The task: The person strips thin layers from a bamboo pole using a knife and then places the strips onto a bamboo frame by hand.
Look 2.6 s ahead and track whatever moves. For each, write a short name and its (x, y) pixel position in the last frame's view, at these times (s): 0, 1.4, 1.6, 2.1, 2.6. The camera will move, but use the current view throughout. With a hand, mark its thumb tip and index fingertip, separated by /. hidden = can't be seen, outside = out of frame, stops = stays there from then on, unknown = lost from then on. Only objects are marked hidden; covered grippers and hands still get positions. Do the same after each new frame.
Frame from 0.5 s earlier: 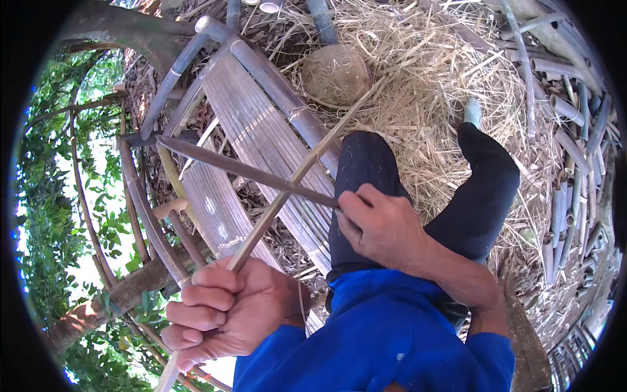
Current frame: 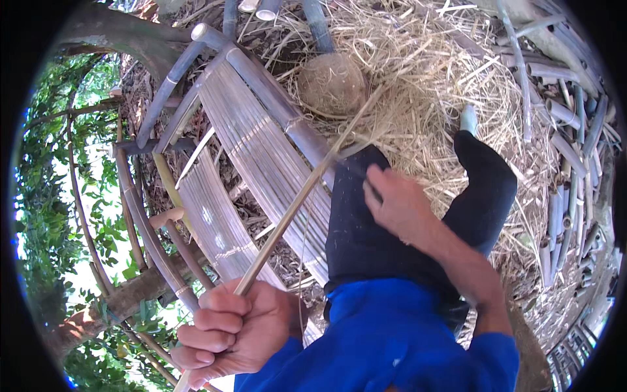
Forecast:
long bamboo strip: (297, 203) (311, 194) (319, 200) (323, 180) (313, 163)
long-bladed knife: (338, 159) (261, 220) (305, 144) (351, 160) (400, 107)
left hand: (192, 385)/(208, 355) outside/(220, 378) outside/(233, 385) outside/(234, 380) (159, 371)/(188, 360)
right hand: (366, 185)/(370, 181) (356, 230)/(360, 224) (367, 200)/(371, 193) (376, 176)/(381, 170) (410, 130)/(411, 123)

